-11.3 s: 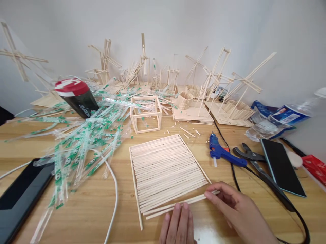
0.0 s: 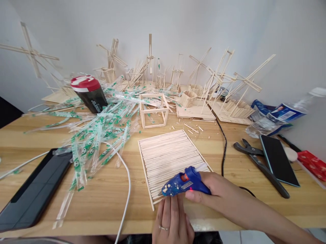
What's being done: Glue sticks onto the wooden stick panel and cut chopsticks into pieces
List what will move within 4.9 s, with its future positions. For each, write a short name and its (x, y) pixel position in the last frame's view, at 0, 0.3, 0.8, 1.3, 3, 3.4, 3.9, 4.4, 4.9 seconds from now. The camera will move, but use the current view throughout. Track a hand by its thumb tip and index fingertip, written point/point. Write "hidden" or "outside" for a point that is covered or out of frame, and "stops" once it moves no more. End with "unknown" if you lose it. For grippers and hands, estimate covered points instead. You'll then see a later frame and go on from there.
blue hot glue gun: (184, 183) (180, 184) (224, 175) (226, 186) hidden (211, 187) (193, 189) (184, 190) (181, 191)
left hand: (179, 212)/(183, 197) (179, 214)/(181, 196) (178, 212)/(180, 196) (179, 214)/(182, 196) (179, 214)/(182, 194) (180, 215)/(182, 198) (180, 216)/(183, 201) (179, 218)/(183, 203) (180, 218)/(184, 206)
right hand: (185, 192)/(176, 188) (179, 192)/(175, 194) (220, 185)/(212, 180) (226, 194)/(221, 192) unknown

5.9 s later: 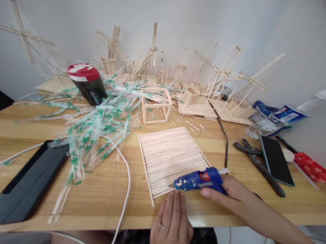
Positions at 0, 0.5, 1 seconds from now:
blue hot glue gun: (201, 181) (200, 182) (226, 177)
right hand: (197, 188)/(193, 189) (199, 188)/(194, 190) (221, 182)/(227, 195)

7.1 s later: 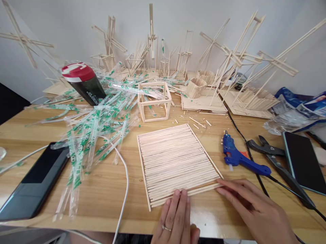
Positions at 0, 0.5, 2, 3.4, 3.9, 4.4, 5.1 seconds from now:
blue hot glue gun: (238, 157) (238, 157) (238, 157) (230, 205) (233, 199) (228, 197) (220, 195)
right hand: (224, 192)/(216, 183) (216, 189)/(212, 184) (217, 181)/(219, 178) (228, 217)/(214, 196) (233, 210)/(221, 195) unknown

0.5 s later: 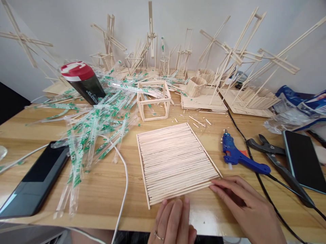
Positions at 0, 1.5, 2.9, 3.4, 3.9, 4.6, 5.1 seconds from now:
blue hot glue gun: (238, 156) (238, 156) (228, 203) (231, 197) (226, 196) (219, 193) (190, 193)
right hand: (215, 187)/(211, 183) (216, 180)/(218, 177) (226, 215)/(213, 194) (231, 208)/(220, 193) unknown

